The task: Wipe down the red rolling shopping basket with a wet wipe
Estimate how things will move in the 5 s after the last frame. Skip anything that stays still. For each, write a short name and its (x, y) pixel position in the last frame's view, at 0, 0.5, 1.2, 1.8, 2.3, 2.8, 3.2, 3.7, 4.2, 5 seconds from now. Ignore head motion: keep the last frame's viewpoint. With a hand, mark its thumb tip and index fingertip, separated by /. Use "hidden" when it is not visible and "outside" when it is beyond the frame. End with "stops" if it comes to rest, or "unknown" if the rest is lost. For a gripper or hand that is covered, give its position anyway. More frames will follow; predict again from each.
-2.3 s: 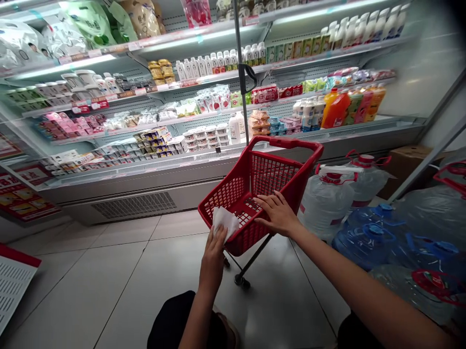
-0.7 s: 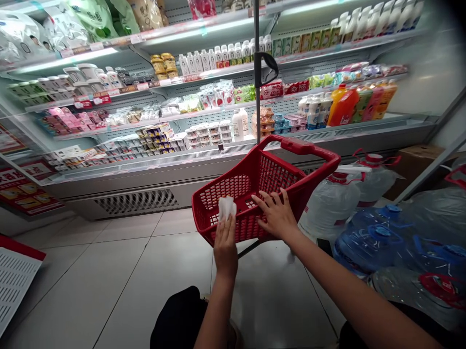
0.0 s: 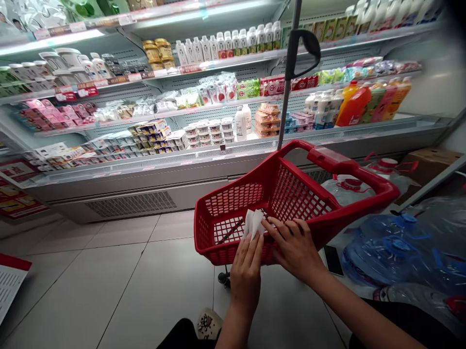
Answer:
red rolling shopping basket: (269, 211) (274, 225) (283, 213) (285, 200) (279, 205) (277, 204) (279, 201) (278, 204) (279, 204) (294, 226)
white wet wipe: (253, 225) (240, 227) (239, 217) (239, 214) (264, 206) (239, 214) (233, 221) (249, 211) (213, 226) (278, 218)
left hand: (251, 256)/(264, 237) (241, 261)/(250, 238) (238, 246)/(247, 221) (235, 243)/(244, 222) (266, 230)/(274, 212) (243, 238)/(250, 216) (234, 249)/(247, 227) (247, 239)/(258, 217) (207, 256)/(218, 230) (270, 250)/(284, 229)
right hand: (272, 244)/(263, 219) (273, 251)/(260, 227) (281, 218)/(284, 192) (287, 215)/(284, 198) (285, 218)/(279, 200) (277, 218)/(278, 197) (280, 218)/(278, 197) (275, 221)/(274, 199) (276, 221)/(273, 200) (283, 216)/(274, 201)

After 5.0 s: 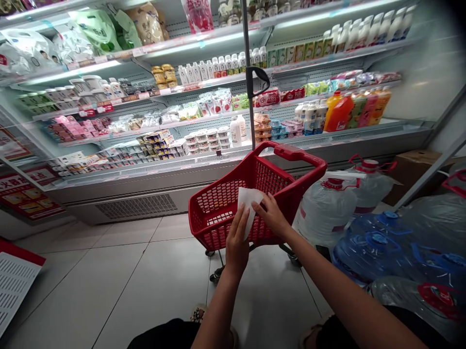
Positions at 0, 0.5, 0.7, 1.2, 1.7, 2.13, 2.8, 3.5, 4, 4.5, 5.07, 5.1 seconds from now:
white wet wipe: (248, 206) (252, 241) (249, 249) (256, 258) (252, 256) (251, 253) (254, 250) (252, 259) (243, 250) (250, 243) (253, 253) (253, 251)
left hand: (241, 231)/(248, 211) (246, 237)/(243, 224) (235, 235)/(238, 230) (246, 243)/(246, 239) (236, 241)/(232, 240) (233, 243)/(233, 242) (239, 246)/(235, 247) (246, 249)/(245, 244) (232, 238)/(232, 232) (232, 245)/(226, 239) (239, 254)/(240, 234) (239, 255)/(240, 233)
right hand: (252, 203)/(249, 194) (249, 232)/(250, 228) (250, 243)/(255, 238) (248, 240)/(252, 236) (252, 238)/(257, 234) (254, 238)/(256, 236) (254, 241)/(259, 240) (257, 248)/(259, 244) (273, 231)/(275, 224) (268, 242)/(262, 235) (270, 240)/(261, 232) (270, 240)/(262, 230)

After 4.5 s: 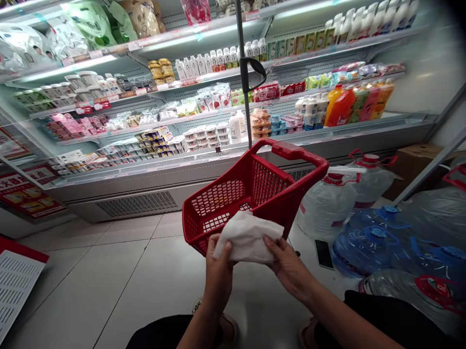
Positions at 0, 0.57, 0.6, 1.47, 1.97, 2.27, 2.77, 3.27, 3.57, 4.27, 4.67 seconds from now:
white wet wipe: (248, 238) (251, 248) (251, 246) (258, 251) (255, 261) (259, 252) (301, 180) (310, 173) (276, 197) (281, 192) (284, 191)
left hand: (231, 240)/(225, 234) (238, 249)/(239, 229) (238, 250)/(239, 229) (242, 251)/(243, 255) (241, 247)/(235, 249) (232, 240)/(230, 238) (220, 230)/(219, 228) (224, 229)/(222, 230) (230, 229)/(227, 231) (239, 229)/(236, 228) (236, 232)/(245, 214)
right hand: (267, 237)/(261, 231) (268, 235)/(259, 228) (268, 235)/(261, 226) (276, 254)/(262, 226) (276, 256)/(264, 247) (271, 243)/(262, 238) (311, 198)/(292, 178) (328, 187)/(303, 173) (292, 205)/(271, 196) (299, 202)/(278, 193) (295, 204)/(277, 192)

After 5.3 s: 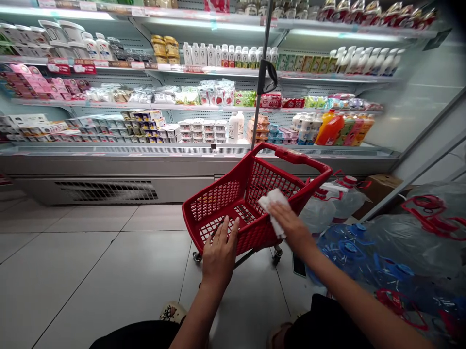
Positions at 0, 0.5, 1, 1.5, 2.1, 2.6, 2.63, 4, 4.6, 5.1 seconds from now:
red rolling shopping basket: (246, 206) (247, 204) (250, 203) (250, 202) (248, 198) (246, 198) (246, 198) (236, 194) (240, 192) (247, 198)
white wet wipe: (275, 207) (255, 217) (270, 206) (256, 230) (253, 239) (273, 236) (272, 236) (275, 229) (290, 227) (255, 210)
left hand: (228, 241)/(239, 219) (234, 240)/(236, 217) (230, 253)/(240, 231) (244, 249)/(247, 225) (233, 238)/(235, 216) (233, 243)/(236, 221) (234, 243)/(237, 221) (248, 237)/(259, 209) (255, 222)/(259, 197) (245, 218)/(253, 194)
right hand: (284, 221)/(270, 205) (258, 232)/(245, 218) (279, 219)/(267, 203) (267, 245)/(249, 231) (258, 258)/(243, 233) (282, 260)/(267, 236) (281, 259)/(266, 234) (287, 246)/(274, 225) (299, 240)/(289, 218) (257, 225)/(252, 201)

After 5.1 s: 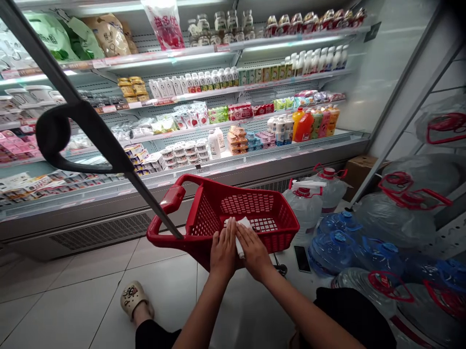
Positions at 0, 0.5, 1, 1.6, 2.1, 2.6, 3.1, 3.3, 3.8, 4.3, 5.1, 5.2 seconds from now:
red rolling shopping basket: (232, 225) (236, 226) (235, 226) (235, 225) (229, 224) (224, 220) (222, 219) (225, 219) (221, 217) stops
white wet wipe: (241, 234) (243, 234) (279, 232) (279, 237) (248, 247) (256, 236) (281, 216) (256, 255) (284, 239) (255, 243) (254, 251) (237, 259)
left hand: (234, 244)/(236, 220) (219, 240)/(218, 218) (217, 242)/(213, 217) (213, 240)/(213, 216) (227, 250)/(229, 229) (239, 239)/(239, 225) (231, 239)/(236, 233) (232, 235)/(231, 232) (236, 242)/(233, 229) (240, 255)/(242, 235) (214, 260)/(223, 244) (215, 255)/(221, 239)
right hand: (246, 247)/(236, 227) (251, 247)/(242, 224) (283, 246)/(271, 225) (289, 246)/(276, 228) (260, 253)/(246, 235) (264, 251)/(250, 234) (293, 234)/(276, 219) (273, 262)/(254, 248) (292, 250)/(280, 233) (265, 257)/(252, 242) (260, 255)/(245, 248) (247, 263)/(234, 255)

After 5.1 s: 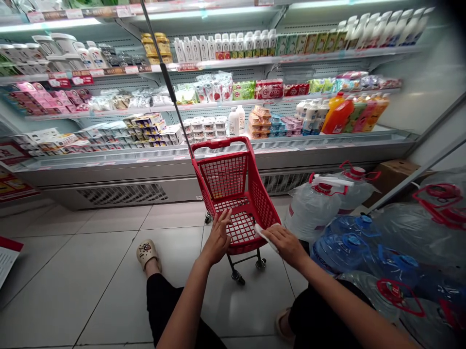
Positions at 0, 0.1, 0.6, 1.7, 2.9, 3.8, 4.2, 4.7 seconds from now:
red rolling shopping basket: (234, 197) (236, 196) (242, 200) (243, 205) (236, 209) (232, 207) (231, 205) (236, 205)
white wet wipe: (265, 235) (247, 239) (258, 242) (250, 226) (266, 204) (291, 180) (242, 217) (247, 223)
left hand: (224, 236)/(235, 222) (226, 231)/(233, 218) (232, 229)/(232, 213) (239, 238)/(230, 217) (240, 241)/(246, 222) (225, 243)/(229, 228) (229, 241)/(233, 232) (237, 242)/(236, 230)
right hand: (270, 239)/(256, 230) (256, 244)/(244, 234) (271, 251)/(256, 244) (267, 233)/(249, 230) (284, 216)/(266, 209) (298, 197)/(284, 182) (258, 229)/(242, 223) (258, 234)/(242, 225)

